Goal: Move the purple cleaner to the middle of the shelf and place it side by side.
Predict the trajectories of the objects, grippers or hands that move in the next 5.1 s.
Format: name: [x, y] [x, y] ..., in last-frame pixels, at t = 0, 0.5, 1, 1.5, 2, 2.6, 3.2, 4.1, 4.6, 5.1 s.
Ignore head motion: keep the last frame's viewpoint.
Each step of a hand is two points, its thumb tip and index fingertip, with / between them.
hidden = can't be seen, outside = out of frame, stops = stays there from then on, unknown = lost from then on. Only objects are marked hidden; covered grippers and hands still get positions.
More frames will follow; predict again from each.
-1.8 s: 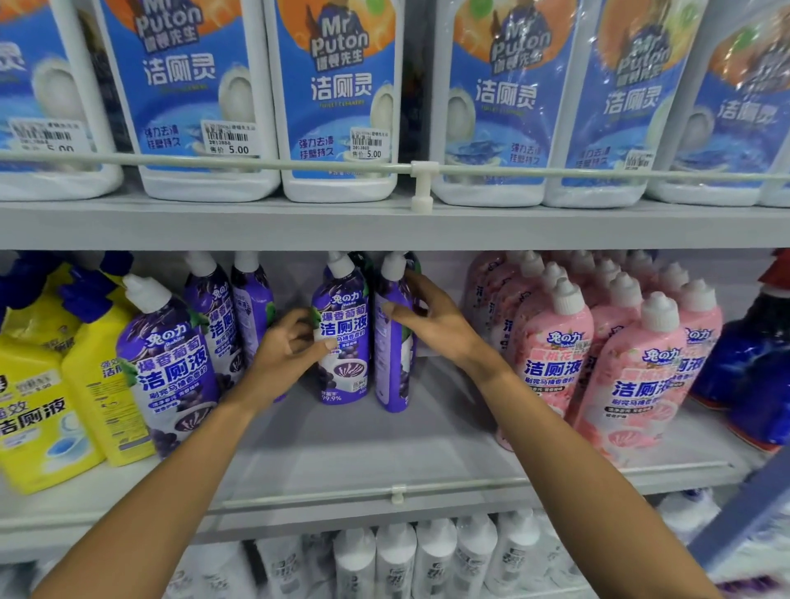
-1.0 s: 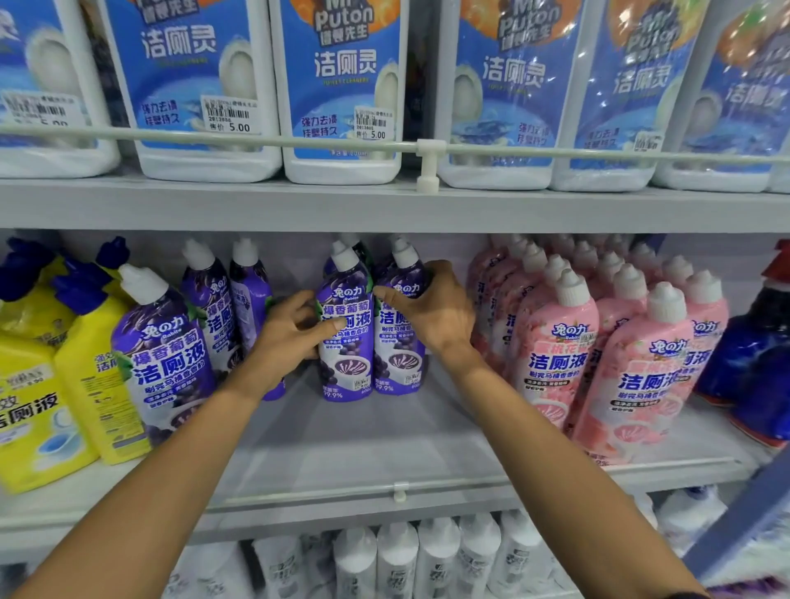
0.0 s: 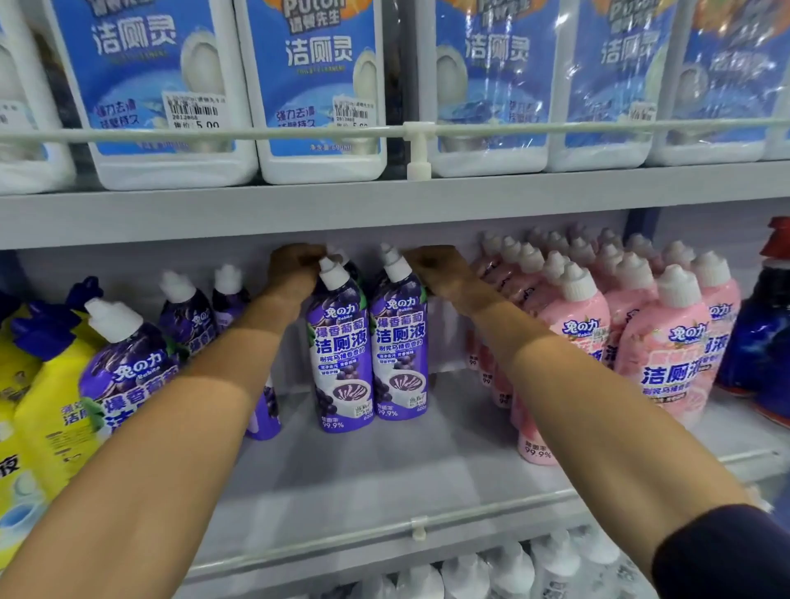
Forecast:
purple cleaner bottle: [130, 383] [130, 383] [130, 383] [130, 383] [130, 383] [130, 383] [117, 419] [210, 416] [303, 378] [317, 362]
purple cleaner bottle: [241, 327] [241, 327] [241, 327] [241, 327] [241, 327] [241, 327] [241, 373] [335, 393] [401, 369] [404, 357]
left hand: [334, 267]/[337, 258] [335, 268]/[336, 258] [324, 264]/[330, 257] [329, 267]/[331, 261] [250, 295]/[287, 312] outside/[50, 388] [155, 393]/[126, 392] [245, 394]/[240, 366] [332, 391]/[311, 372] [341, 384]/[322, 366]
right hand: [398, 262]/[400, 267] [394, 261]/[391, 266] [400, 260]/[397, 266] [402, 262]/[401, 271] [450, 271]/[430, 291] [243, 303]/[247, 313] [216, 323]/[243, 319] [290, 365]/[363, 323] [388, 355]/[417, 337] [390, 346]/[414, 326]

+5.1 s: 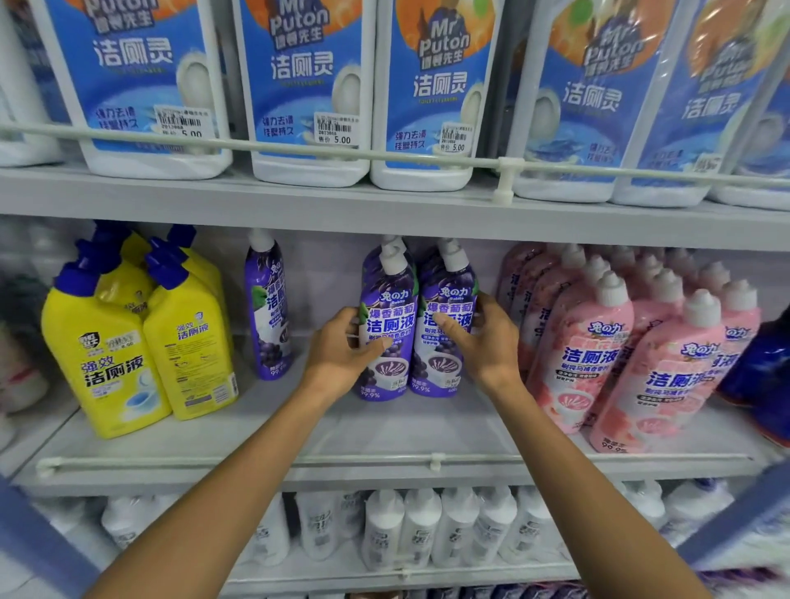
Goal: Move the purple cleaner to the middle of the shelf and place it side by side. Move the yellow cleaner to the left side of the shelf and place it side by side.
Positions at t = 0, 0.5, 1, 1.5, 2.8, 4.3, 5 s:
purple cleaner bottle: [388, 329] [389, 328] [390, 329] [385, 303] stops
purple cleaner bottle: [268, 308] [268, 308] [268, 308] [269, 311] [373, 358] [396, 346] [396, 346]
left hand: [388, 341]/[373, 323] [388, 343]/[373, 329] [385, 340]/[375, 331] [276, 262]/[250, 248] [369, 351]/[362, 309] [348, 332]/[342, 318] outside/[30, 381]
right hand: [434, 316]/[456, 302] [441, 321]/[461, 309] [442, 324]/[461, 310] [442, 323]/[463, 309] [443, 327]/[464, 314] [466, 327]/[464, 316] [327, 376]/[313, 367]

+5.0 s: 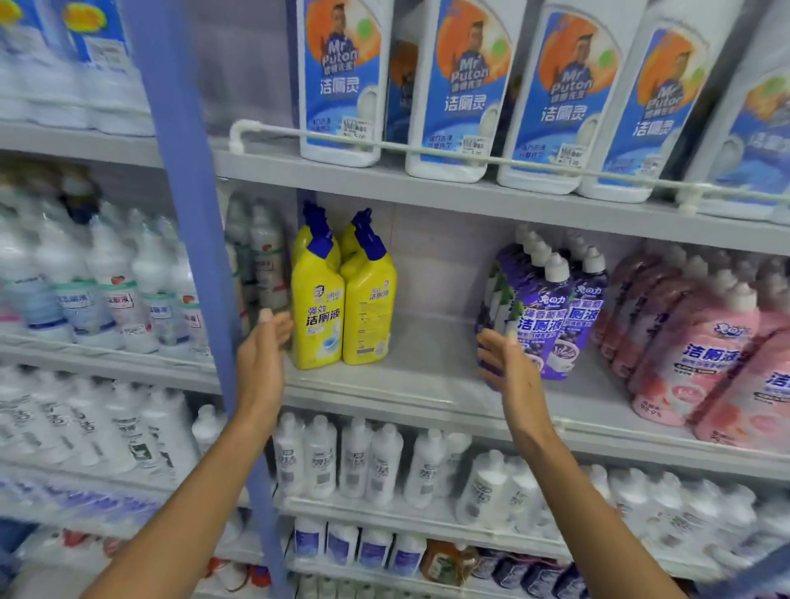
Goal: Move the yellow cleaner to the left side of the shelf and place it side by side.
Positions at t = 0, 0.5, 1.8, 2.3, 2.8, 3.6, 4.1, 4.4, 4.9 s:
yellow cleaner bottle with blue cap: [317, 306] [319, 303] [400, 301] [386, 290] [410, 281] [396, 272] [404, 272] stops
yellow cleaner bottle with blue cap: [368, 303] [368, 300] [437, 309] [432, 302] [445, 285] [436, 279] stops
left hand: [264, 313]/[293, 313] [317, 280]/[315, 283] [402, 307]/[393, 292] [386, 300]/[380, 282] [412, 289]/[397, 280] [395, 279]/[383, 269] [400, 279]/[387, 271] [399, 280]/[387, 272] [396, 274]/[388, 265]
right hand: [509, 334]/[481, 330] [381, 278]/[379, 283] [426, 317]/[441, 290] [428, 317]/[437, 293] [443, 293]/[455, 288] [436, 284]/[444, 282] [444, 278]/[446, 275] [446, 284]/[452, 280] [449, 285]/[452, 281]

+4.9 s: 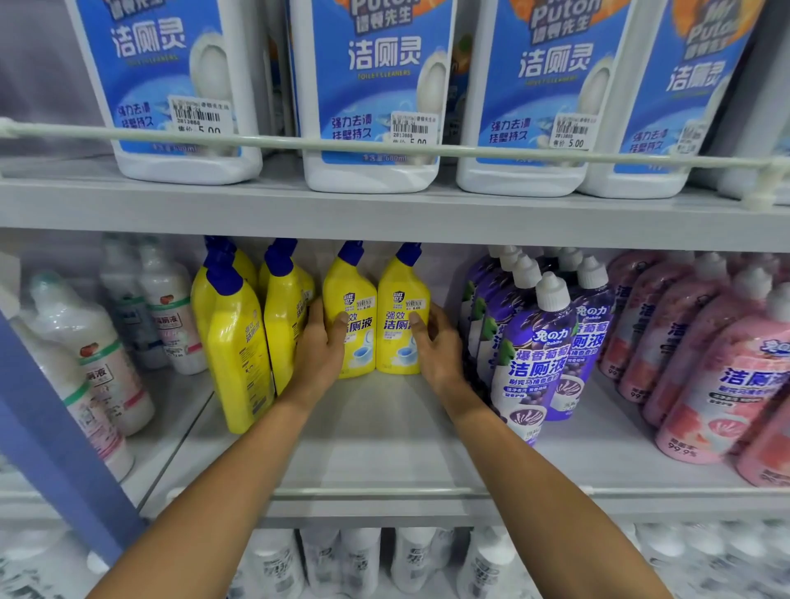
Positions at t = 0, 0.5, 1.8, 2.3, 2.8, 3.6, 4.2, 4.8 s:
yellow cleaner bottle with blue cap: [349, 314] [336, 318] [286, 274] stops
yellow cleaner bottle with blue cap: [401, 312] [393, 315] [365, 268] stops
yellow cleaner bottle with blue cap: [239, 350] [239, 350] [232, 356] [322, 355] [338, 342] [343, 351] [347, 322] [348, 322]
yellow cleaner bottle with blue cap: [285, 316] [285, 316] [258, 346] [353, 373] [389, 348] [388, 345] [396, 327] [397, 323]
left hand: [343, 314]/[334, 302] [339, 328]/[327, 319] [240, 343]/[223, 323] [321, 349]/[312, 329] [332, 335]/[322, 309] [356, 313]/[336, 298] [369, 287]/[323, 275] [363, 317]/[327, 298]
right hand: [413, 316]/[417, 309] [409, 318]/[411, 318] [284, 282]/[302, 276] [380, 318]/[380, 296] [402, 345]/[408, 322] [406, 344]/[410, 324] [398, 318]/[419, 303] [390, 310]/[415, 291]

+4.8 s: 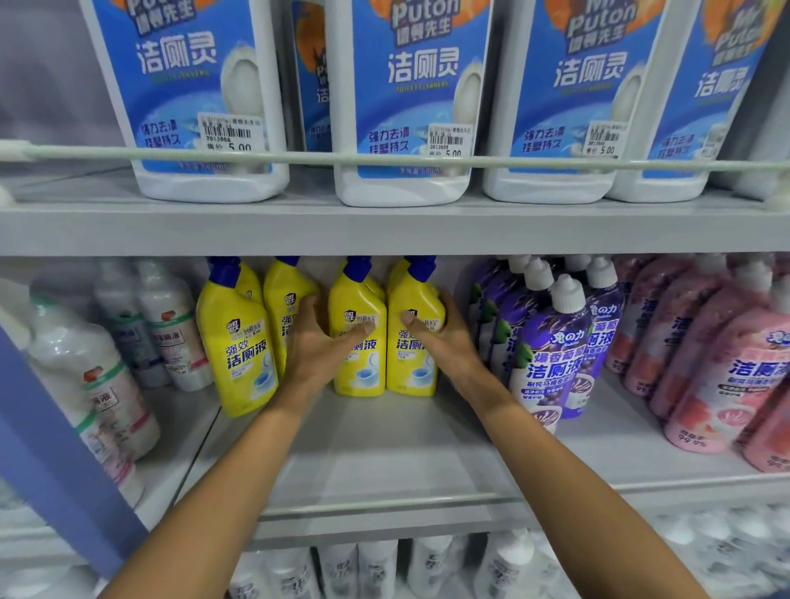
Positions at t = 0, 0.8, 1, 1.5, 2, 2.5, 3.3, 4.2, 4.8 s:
yellow cleaner bottle with blue cap: [358, 330] [348, 326] [339, 327] [341, 328] [343, 326] [345, 329] [341, 334] [346, 331] [334, 291]
yellow cleaner bottle with blue cap: [415, 331] [403, 324] [393, 324] [397, 327] [402, 328] [402, 326] [396, 331] [404, 334] [375, 369]
left hand: [374, 324]/[334, 307] [361, 351]/[333, 319] [354, 349]/[331, 322] [360, 348]/[338, 327] [362, 345]/[333, 316] [364, 349]/[349, 322] [363, 355]/[340, 325] [352, 354]/[341, 343] [220, 364]/[253, 376]
right hand: [400, 316]/[422, 295] [393, 321]/[413, 305] [383, 320]/[408, 302] [399, 321]/[415, 306] [388, 315]/[407, 299] [385, 323]/[408, 308] [387, 333]/[410, 300] [407, 337]/[413, 314] [441, 341]/[407, 348]

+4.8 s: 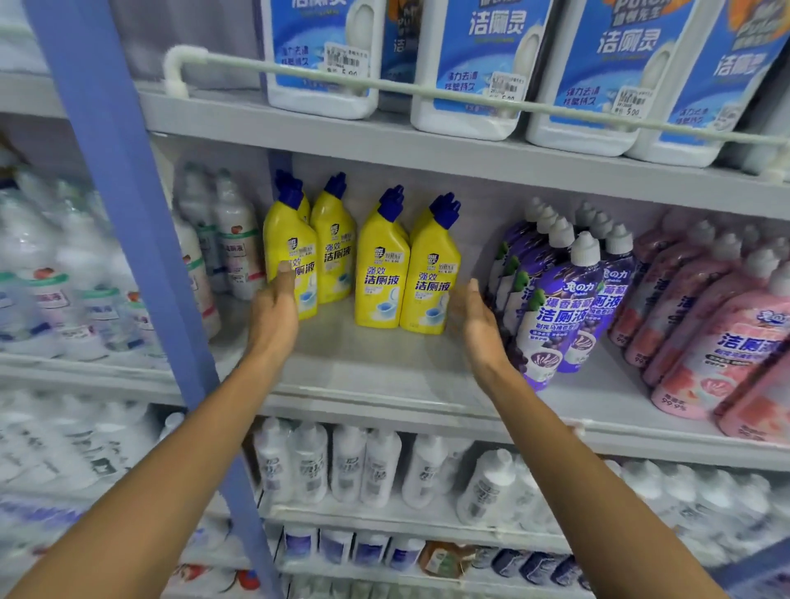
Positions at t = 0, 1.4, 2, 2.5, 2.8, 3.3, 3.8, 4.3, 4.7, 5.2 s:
yellow cleaner bottle with blue cap: [290, 253] [281, 262] [267, 281] [381, 291] [385, 286] stops
yellow cleaner bottle with blue cap: [332, 243] [326, 252] [329, 281] [433, 298] [436, 295] [433, 291] [436, 290] [434, 291] [431, 294] [436, 289]
yellow cleaner bottle with blue cap: [301, 207] [301, 207] [301, 207] [301, 207] [301, 207] [301, 207] [301, 207] [321, 224] [324, 236] [331, 266]
left hand: [285, 267]/[308, 282] [295, 221]/[278, 213] [284, 271]/[250, 265] [386, 294]/[368, 274] [387, 304]/[372, 284] [383, 302]/[369, 290] [382, 298]/[383, 285] [303, 234]/[293, 236] [307, 242]/[281, 232] [329, 257]/[308, 272]
right hand: [467, 279]/[436, 283] [325, 164]/[332, 171] [308, 262]/[328, 244] [423, 289]/[448, 260] [436, 301]/[449, 290] [431, 295]/[450, 285] [435, 296]/[456, 273] [436, 296]/[456, 272] [435, 299]/[454, 274] [438, 297]/[454, 278]

